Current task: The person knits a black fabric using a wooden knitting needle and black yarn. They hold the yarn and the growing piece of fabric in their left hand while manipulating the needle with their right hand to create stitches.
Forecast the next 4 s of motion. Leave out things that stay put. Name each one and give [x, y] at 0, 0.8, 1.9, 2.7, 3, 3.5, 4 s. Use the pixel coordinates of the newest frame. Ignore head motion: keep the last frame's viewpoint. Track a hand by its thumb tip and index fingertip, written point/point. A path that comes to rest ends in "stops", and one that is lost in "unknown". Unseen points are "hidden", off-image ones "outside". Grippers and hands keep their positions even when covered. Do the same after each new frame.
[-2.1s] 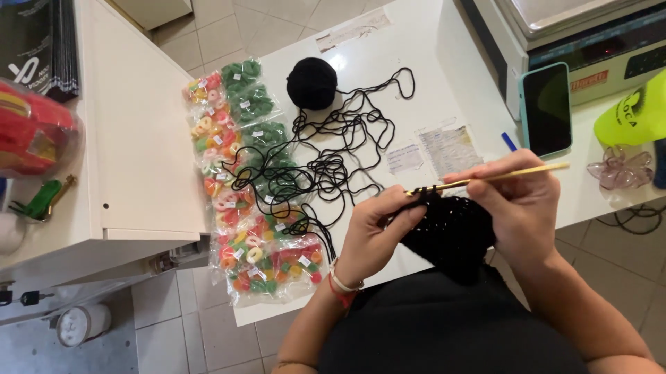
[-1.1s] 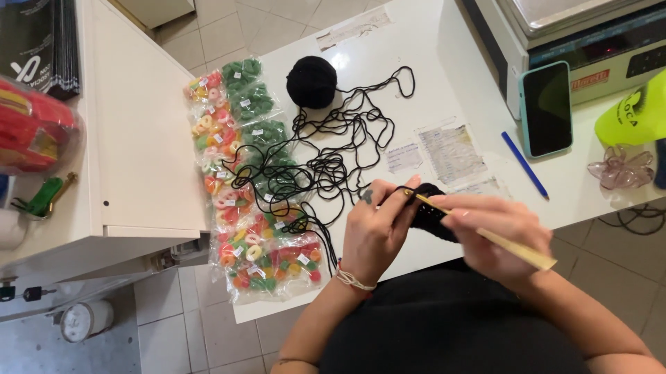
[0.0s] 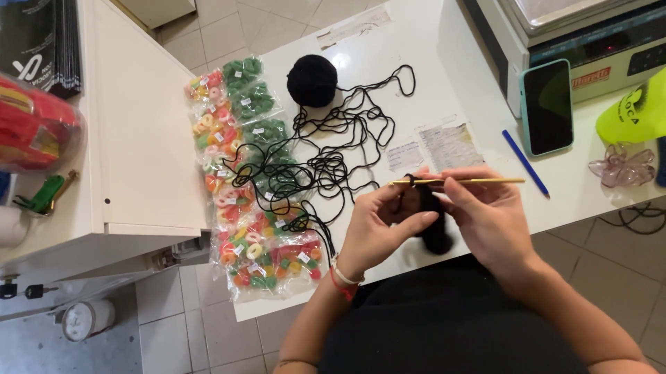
golden crochet hook: [459, 181] [478, 191] [510, 167] [541, 208] [542, 215] [475, 252] [511, 238]
black crocheted fabric: [431, 218] [445, 216] [430, 226] [424, 231] [425, 234] [425, 227] [428, 222]
left hand: [435, 219]/[429, 182] [447, 213]/[435, 205] [452, 217]/[449, 210] [441, 211]/[444, 200] [442, 211]/[446, 202] [437, 200]/[433, 198] [436, 200]/[434, 188]
right hand: [449, 181]/[448, 176] [449, 187]/[463, 184] [497, 172]/[515, 159] [493, 200]/[537, 201] [493, 209]/[537, 208] [447, 223]/[465, 244] [476, 217]/[508, 227]

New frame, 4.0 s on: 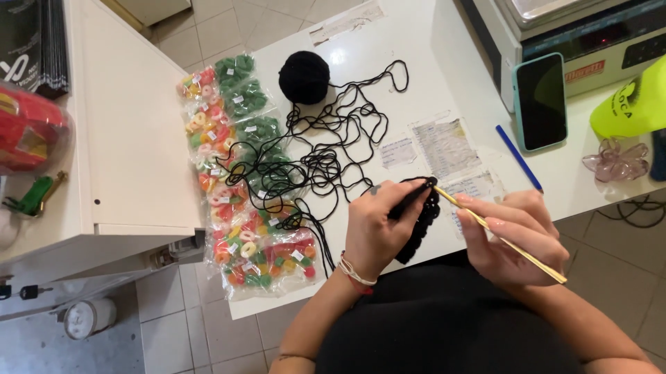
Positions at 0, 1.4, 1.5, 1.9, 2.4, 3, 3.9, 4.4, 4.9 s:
golden crochet hook: [497, 234] [509, 192] [514, 180] [489, 190] [483, 188] [476, 177] [455, 257] [503, 195] [484, 156]
black crocheted fabric: [417, 218] [414, 223] [414, 224] [418, 221] [416, 227] [403, 246] [410, 229] [433, 222] [441, 201]
left hand: [425, 196]/[423, 184] [426, 196]/[425, 193] [425, 198]/[427, 192] [431, 200]/[427, 187] [432, 212]/[428, 201] [427, 241]/[431, 237] [431, 206]/[429, 203] [435, 204]/[439, 197] [442, 186]/[444, 171]
right hand: [464, 213]/[495, 223] [470, 190]/[495, 186] [482, 182]/[503, 175] [460, 191]/[479, 187] [458, 198]/[477, 187] [471, 181]/[476, 177] [431, 230]/[440, 242] [470, 194]/[493, 194] [472, 164]/[492, 158]

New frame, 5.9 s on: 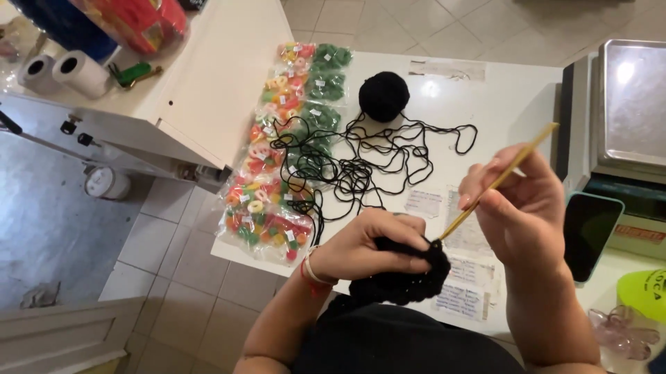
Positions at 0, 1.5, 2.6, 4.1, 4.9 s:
golden crochet hook: [497, 181] [487, 217] [509, 219] [455, 238] [488, 253]
black crocheted fabric: [406, 274] [423, 234] [439, 256] [443, 224] [421, 216]
left hand: [424, 267]/[428, 258] [423, 219]/[428, 206] [449, 239]/[450, 220] [445, 227]/[435, 222] [418, 204]/[418, 178]
right hand: [486, 195]/[492, 173] [462, 213]/[486, 219] [481, 228]/[503, 218] [448, 238]/[443, 251] [454, 237]/[469, 242]

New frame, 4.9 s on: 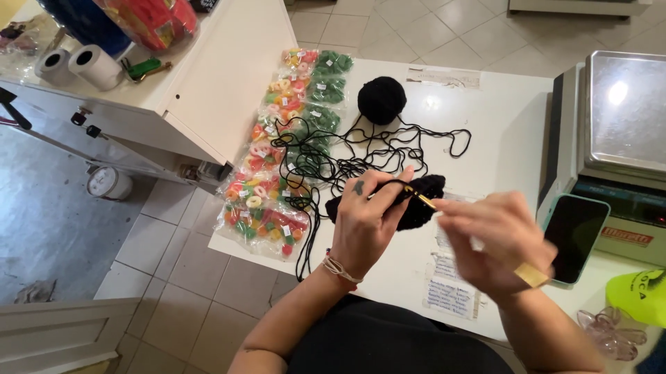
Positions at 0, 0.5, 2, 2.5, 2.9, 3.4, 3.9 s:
golden crochet hook: [470, 233] [477, 197] [406, 136] [411, 135] [428, 161] [445, 176] [466, 170]
black crocheted fabric: [411, 204] [421, 236] [398, 213] [403, 213] [420, 222] [426, 233] [415, 231]
left hand: [409, 193]/[408, 167] [422, 214]/[423, 212] [364, 168]/[358, 202] [370, 170]/[380, 197] [402, 185]/[403, 209] [423, 212]/[409, 205] [403, 210]/[404, 201]
right hand: [439, 218]/[452, 222] [441, 197]/[465, 196] [440, 241]/[418, 205] [420, 262]/[394, 205] [447, 170]/[419, 154] [428, 179]/[438, 174] [439, 176]/[446, 170]

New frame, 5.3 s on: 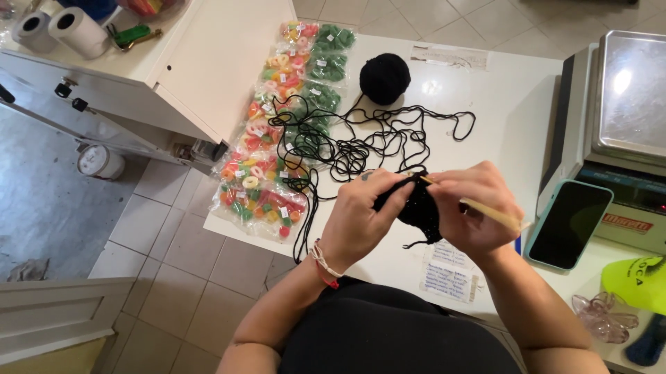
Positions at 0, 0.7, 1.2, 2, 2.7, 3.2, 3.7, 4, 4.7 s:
golden crochet hook: [466, 202] [515, 165] [462, 216] [502, 160] [461, 241] [520, 181] [461, 228] [501, 187] [526, 176]
black crocheted fabric: [416, 206] [430, 214] [420, 194] [417, 250] [416, 221] [419, 226] [410, 182] [426, 235] [408, 237]
left hand: [411, 184]/[414, 185] [420, 193]/[425, 182] [419, 187]/[422, 170] [422, 227]/[430, 217] [427, 202]/[426, 193] [411, 197]/[417, 193] [412, 186]/[414, 170] [422, 209]/[429, 191] [410, 211]/[418, 198]
right hand: [429, 176]/[438, 191] [493, 165]/[520, 162] [440, 198]/[457, 210] [488, 171]/[507, 149] [434, 210]/[447, 226] [485, 181]/[515, 180] [437, 200]/[450, 214] [468, 192]/[495, 184] [488, 181]/[511, 170]

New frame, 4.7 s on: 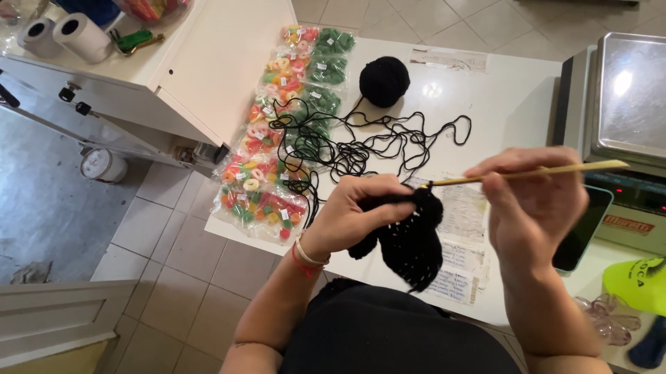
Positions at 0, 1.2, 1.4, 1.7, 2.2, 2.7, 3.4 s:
golden crochet hook: [524, 173] [519, 221] [508, 229] [523, 240] [532, 233] [577, 230] [648, 244]
black crocheted fabric: [408, 236] [471, 232] [464, 244] [476, 259] [485, 252] [522, 243] [573, 241]
loose black yarn: [349, 153] [338, 158] [342, 163] [348, 166] [361, 148] [368, 146] [360, 157]
left hand: [410, 209]/[417, 196] [254, 116]/[257, 102] [396, 208]/[409, 176] [416, 206]/[417, 214] [379, 185]/[375, 191] [395, 160]/[397, 172] [276, 115]/[286, 106]
right hand: [487, 179]/[510, 168] [480, 227]/[479, 213] [471, 235]/[468, 217] [482, 236]/[480, 239] [481, 236]/[483, 238] [534, 223]/[532, 213] [590, 220]/[591, 219]

